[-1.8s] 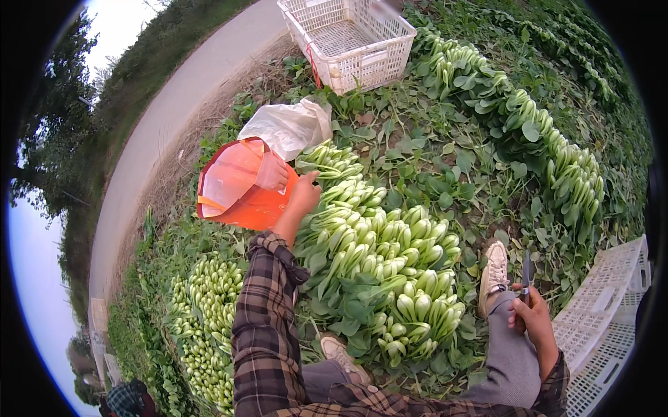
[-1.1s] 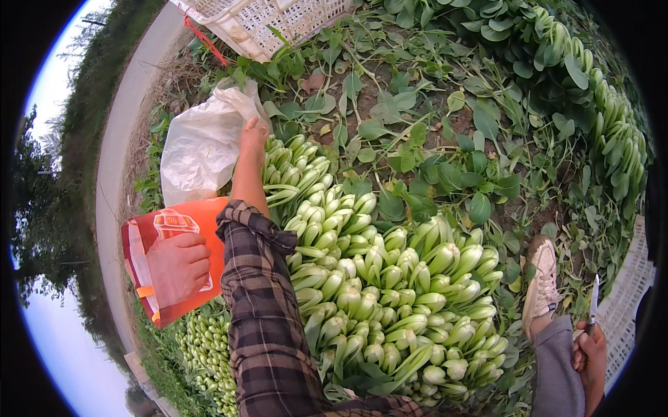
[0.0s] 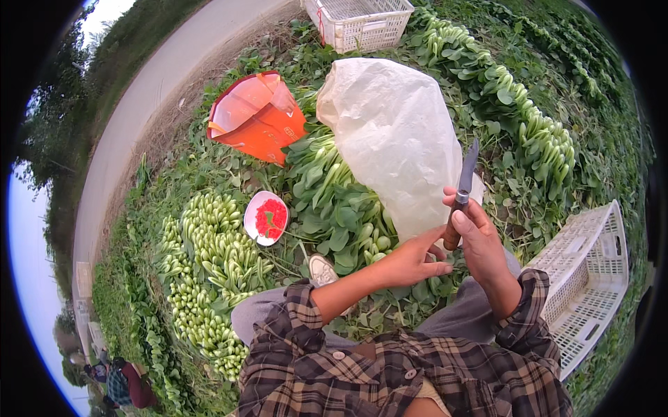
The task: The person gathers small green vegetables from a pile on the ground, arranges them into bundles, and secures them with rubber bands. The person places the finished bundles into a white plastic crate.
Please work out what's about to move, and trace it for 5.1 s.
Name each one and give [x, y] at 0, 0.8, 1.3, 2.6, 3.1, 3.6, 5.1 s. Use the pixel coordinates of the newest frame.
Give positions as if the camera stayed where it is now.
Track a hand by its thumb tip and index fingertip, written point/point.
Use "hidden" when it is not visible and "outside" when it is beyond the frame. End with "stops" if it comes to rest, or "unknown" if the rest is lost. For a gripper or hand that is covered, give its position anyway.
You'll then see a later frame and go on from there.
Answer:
translucent white plastic bag: [391, 141] [411, 147] [430, 152] [488, 275] [502, 301] [506, 287] [506, 287]
left hand: [450, 268]/[455, 237] [272, 231]/[258, 236] [400, 171]/[376, 158] [427, 381]/[444, 380] [435, 365]/[448, 357] [400, 305]/[406, 297] [381, 213]/[372, 198]
right hand: [456, 214]/[447, 200] [468, 230]/[470, 202] [465, 119]/[470, 112] [490, 410]/[498, 405] [529, 358]/[539, 345] [415, 313]/[413, 300] [408, 302]/[409, 286]

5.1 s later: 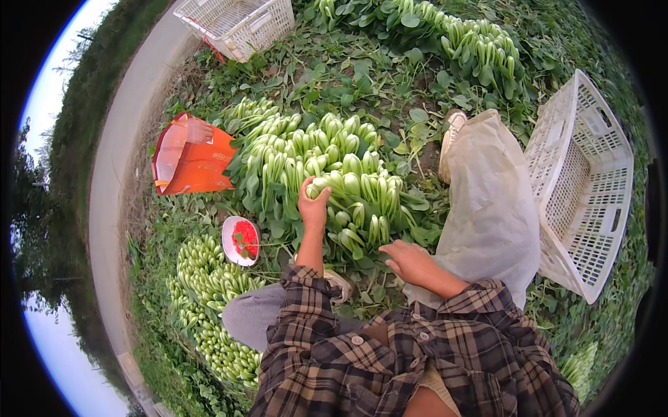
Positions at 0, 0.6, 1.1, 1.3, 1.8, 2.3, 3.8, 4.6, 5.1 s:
bunch of bok choy: [317, 189] [367, 207] [363, 218] [377, 250] [413, 239] [405, 233] [535, 259] [538, 246] [534, 249]
left hand: [328, 188]/[314, 178] [361, 217]/[381, 192] [364, 205]/[361, 211] [369, 226]/[379, 225] [375, 222]/[372, 210] [347, 190]/[332, 176] [358, 161]/[341, 154] [502, 252]/[505, 217] [524, 258]/[521, 231]
right hand: [389, 265]/[383, 248] [391, 233]/[403, 205] [398, 228]/[399, 225] [382, 268]/[377, 262] [404, 221]/[405, 216] [389, 232]/[396, 217] [527, 271]/[544, 232] [524, 258]/[540, 220] [521, 271]/[537, 215]

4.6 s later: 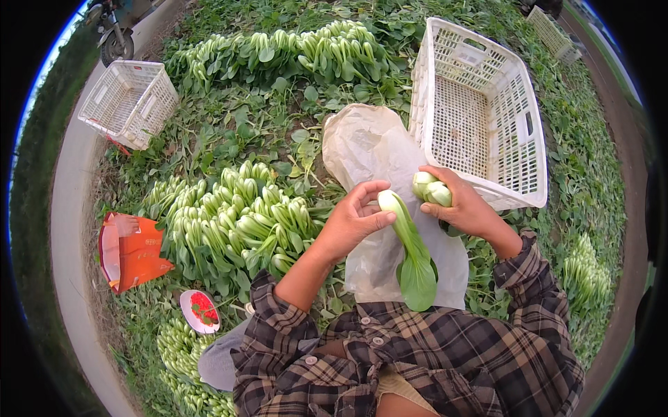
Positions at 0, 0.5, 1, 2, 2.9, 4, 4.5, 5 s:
bunch of bok choy: [434, 192] [432, 196] [430, 201] [418, 213] [427, 207] [433, 210] [425, 206] [437, 159]
left hand: [394, 215]/[387, 185] [425, 208]/[412, 188] [270, 214]/[260, 206] [406, 230]/[391, 194] [273, 208]/[267, 200] [260, 192]/[251, 184] [244, 189]/[236, 173] [335, 178]/[341, 124]
right hand: [425, 209]/[425, 168] [425, 221]/[420, 166] [425, 222]/[428, 172] [414, 210]/[419, 169] [426, 222]/[434, 170] [426, 233]/[441, 171] [419, 227]/[429, 170] [427, 208]/[429, 108]

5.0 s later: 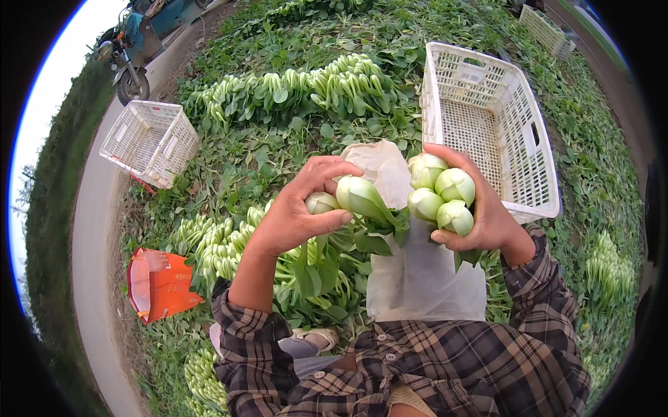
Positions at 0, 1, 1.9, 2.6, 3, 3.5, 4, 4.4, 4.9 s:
bunch of bok choy: [440, 194] [421, 221] [420, 223] [425, 221] [442, 225] [429, 207] [435, 221] [433, 210] [427, 220]
left hand: [352, 219]/[354, 171] [400, 231]/[388, 205] [411, 246]/[390, 215] [419, 240]/[400, 199] [271, 221]/[264, 216] [257, 225]/[253, 219] [269, 226]/[260, 222] [221, 202]/[217, 191] [410, 237]/[394, 206]
right hand: [435, 239]/[429, 148] [423, 241]/[399, 188] [422, 238]/[400, 184] [430, 248]/[423, 186] [442, 250]/[452, 189] [430, 234]/[439, 171] [432, 248]/[448, 186] [433, 238]/[442, 172] [432, 239]/[430, 166]

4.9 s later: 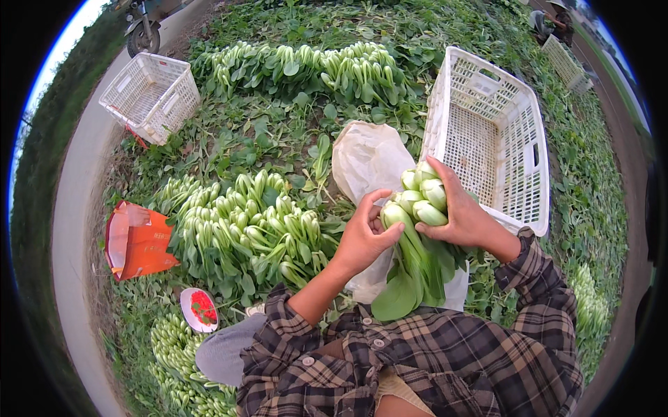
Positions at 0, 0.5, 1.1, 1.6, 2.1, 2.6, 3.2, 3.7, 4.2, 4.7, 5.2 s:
bunch of bok choy: [420, 211] [417, 211] [419, 220] [414, 220] [406, 218] [429, 200] [419, 200] [412, 211] [418, 210] [411, 209] [371, 226]
left hand: [400, 224]/[388, 192] [399, 235]/[400, 202] [393, 191]/[412, 182] [393, 194]/[405, 183] [392, 191]/[398, 180] [174, 314]/[168, 306] [234, 309]/[230, 307] [232, 298]/[231, 296] [232, 303]/[232, 301] [217, 320]/[218, 318] [329, 157]/[327, 150]
right hand: [422, 230]/[431, 157] [415, 236]/[417, 170] [409, 247]/[433, 195] [400, 242]/[427, 192] [397, 234]/[409, 182] [427, 222]/[445, 170] [412, 234]/[433, 172] [404, 243]/[427, 185] [411, 242]/[432, 182] [404, 239]/[424, 180] [372, 239]/[370, 197]

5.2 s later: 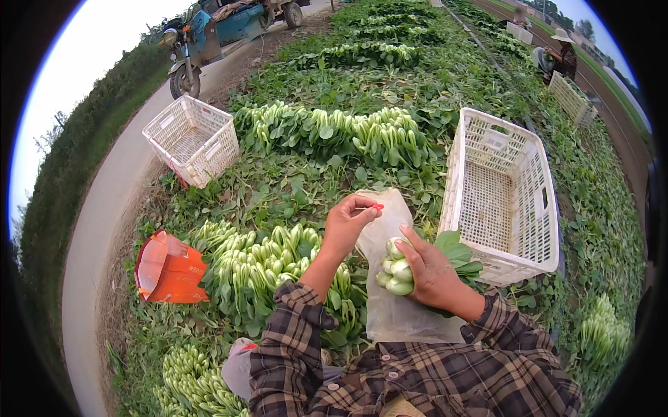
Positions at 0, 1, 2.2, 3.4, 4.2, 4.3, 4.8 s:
bunch of bok choy: [402, 267] [417, 264] [415, 259] [412, 264] [418, 265] [407, 265] [439, 248]
red rubber band: [377, 206] [404, 254] hidden hidden hidden hidden hidden
left hand: [369, 211]/[367, 205] [408, 272]/[400, 271] [380, 238]/[388, 229] [402, 229]/[415, 225] [404, 248]/[414, 236] [398, 249]/[405, 233] [229, 354]/[227, 348]
right hand: [402, 279]/[402, 241] [410, 277]/[412, 237] [412, 281]/[428, 233] [408, 285]/[420, 241] [410, 285]/[419, 246] [404, 281]/[410, 242] [438, 267]/[453, 221]

